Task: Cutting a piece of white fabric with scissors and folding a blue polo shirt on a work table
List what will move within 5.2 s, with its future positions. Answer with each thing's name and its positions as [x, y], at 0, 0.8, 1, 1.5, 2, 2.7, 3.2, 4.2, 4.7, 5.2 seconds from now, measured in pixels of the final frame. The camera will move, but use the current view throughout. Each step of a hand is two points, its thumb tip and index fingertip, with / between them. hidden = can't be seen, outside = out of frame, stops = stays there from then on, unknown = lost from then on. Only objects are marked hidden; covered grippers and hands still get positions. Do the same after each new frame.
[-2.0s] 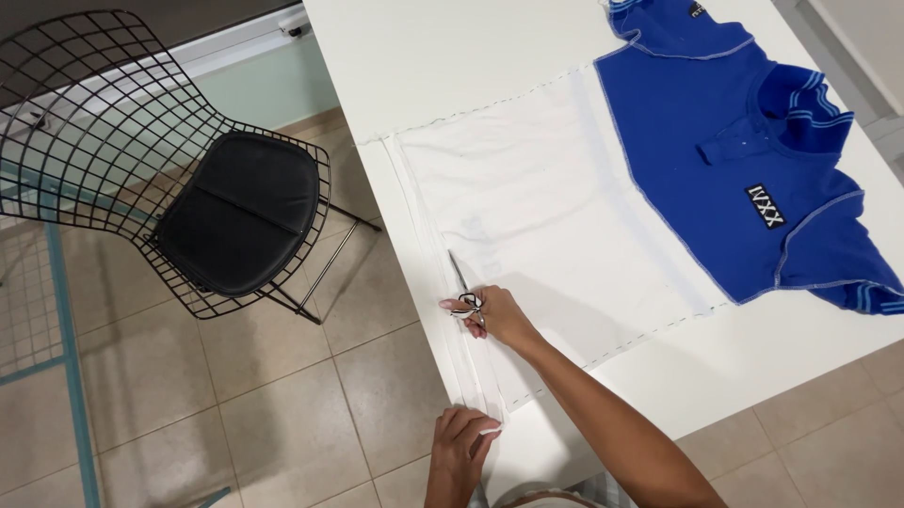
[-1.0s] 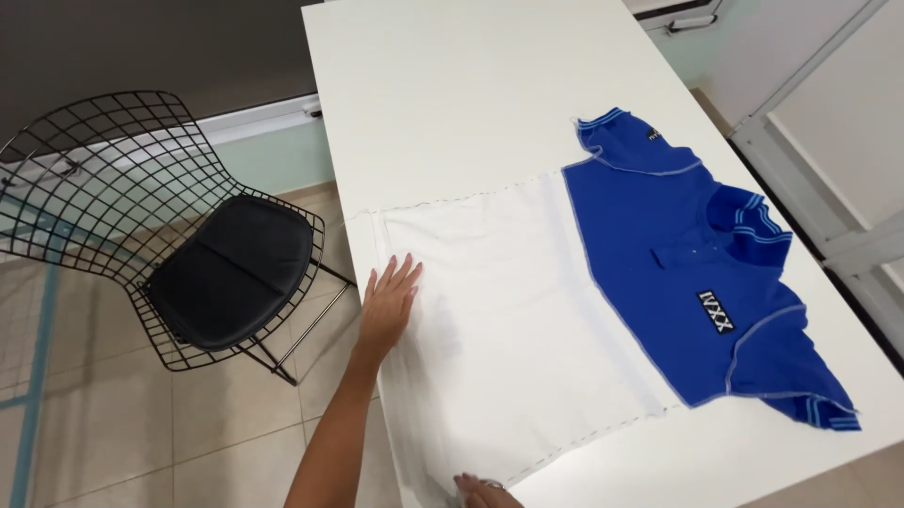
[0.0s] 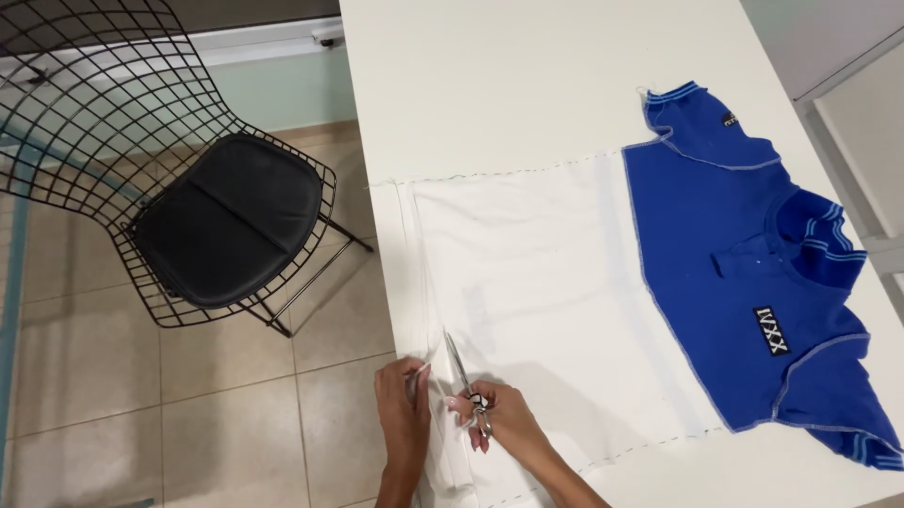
silver scissors with ribbon: [468, 384] [450, 348] [449, 345] [446, 330] [443, 319] [441, 299] [437, 291] [432, 272] [429, 256] [427, 247]
left hand: [425, 374]/[423, 366] [428, 391]/[428, 383] [428, 390]/[425, 384] [428, 390]/[424, 392] [428, 388]/[424, 397] stops
right hand: [444, 398]/[455, 412] [462, 381]/[455, 381] [461, 375]/[454, 375] [461, 362]/[460, 359] [453, 347]/[449, 348] [450, 327]/[449, 325] [448, 318]/[449, 315] [436, 298]/[440, 298] [421, 277]/[427, 282] [424, 269]/[416, 271]

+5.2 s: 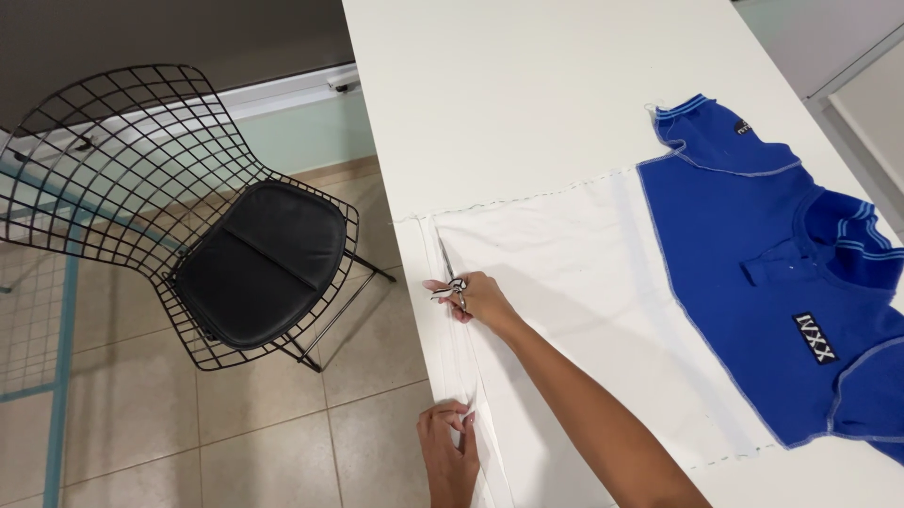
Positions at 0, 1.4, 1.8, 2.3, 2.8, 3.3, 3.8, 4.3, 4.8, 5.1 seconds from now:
silver scissors with ribbon: [453, 277] [444, 255] [446, 255] [440, 244] [439, 240] [437, 237] [437, 236] [560, 268] [689, 355] [689, 360]
white fabric strip: [459, 374] [457, 375] [458, 372] [457, 374] [456, 375] [457, 376] [457, 374] [518, 438] outside outside
left hand: [467, 419]/[461, 433] [469, 419]/[463, 417] [468, 418]/[464, 414] [465, 424]/[465, 424] [465, 423]/[464, 432] stops
right hand: [452, 298]/[444, 301] [440, 273]/[424, 268] [445, 275]/[422, 258] [426, 262]/[416, 254] [429, 258]/[416, 254] [429, 254]/[419, 256] [441, 251]/[434, 261] [553, 306]/[557, 272] [689, 425]/[680, 384] outside

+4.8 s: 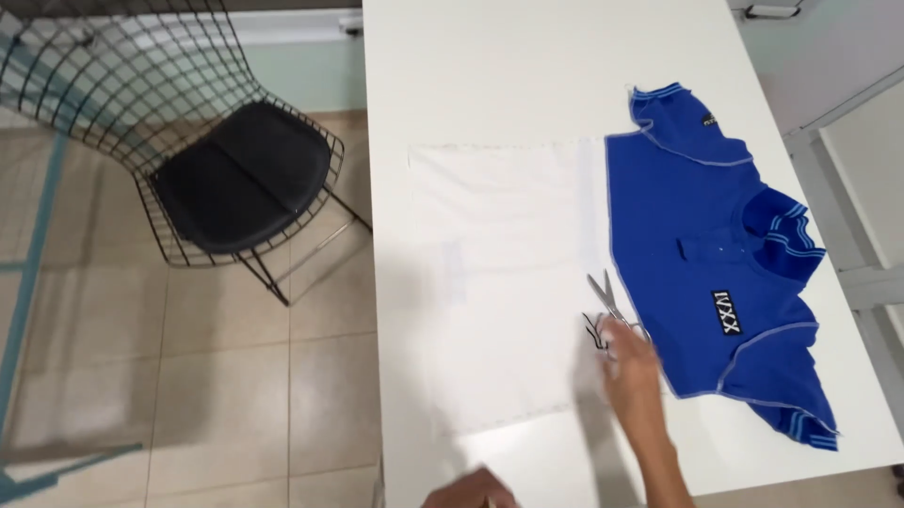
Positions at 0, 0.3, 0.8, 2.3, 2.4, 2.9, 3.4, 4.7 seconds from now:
blue and white polo shirt: [614, 275] [614, 275] [614, 275] [592, 262] [594, 270] [591, 264] [592, 266] [595, 258]
white fabric strip: [501, 432] [542, 489] [707, 403] [671, 409] stops
left hand: outside [537, 474]/[541, 458] [467, 400]/[477, 362] [410, 252]/[420, 263] [411, 249]/[420, 260] [425, 245]/[424, 251] [431, 249]/[440, 253] [412, 254]/[434, 272]
right hand: [598, 366]/[598, 331] [538, 488]/[532, 453] [722, 426]/[717, 394] [420, 306]/[431, 296] [418, 310]/[430, 299] [418, 299]/[430, 290] [433, 290]/[434, 293] [421, 318]/[433, 320]

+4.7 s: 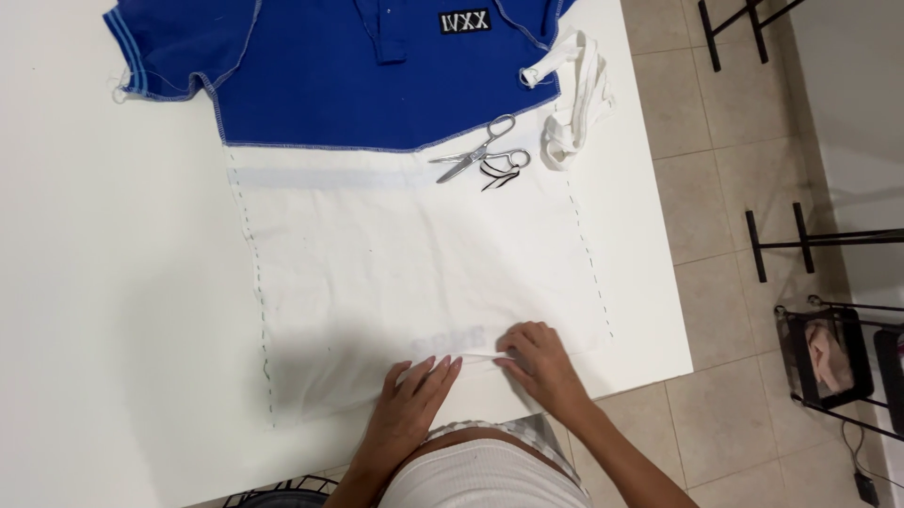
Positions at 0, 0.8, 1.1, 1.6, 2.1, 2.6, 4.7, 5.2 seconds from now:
silver scissors with ribbon: [477, 154] [477, 154] [477, 154] [477, 154] [477, 154] [463, 164] hidden hidden
left hand: [440, 396]/[456, 364] [437, 375]/[474, 359] [424, 382]/[466, 359] [370, 359]/[362, 324] [362, 344]/[330, 305] [361, 267]/[336, 226] unknown
right hand: [497, 364]/[499, 351] [514, 344]/[531, 347] [512, 345]/[526, 346] [542, 323]/[549, 283] [542, 296]/[560, 248] [467, 164]/[464, 148] unknown

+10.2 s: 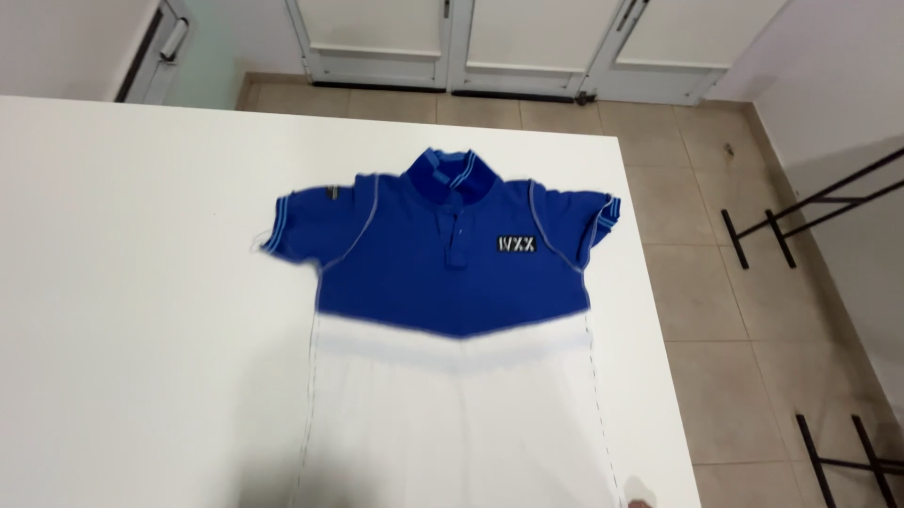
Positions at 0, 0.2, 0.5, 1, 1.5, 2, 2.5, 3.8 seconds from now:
blue and white polo shirt: hidden [457, 355] [463, 348] [459, 322] [458, 321] [454, 323] [457, 324] [444, 319]

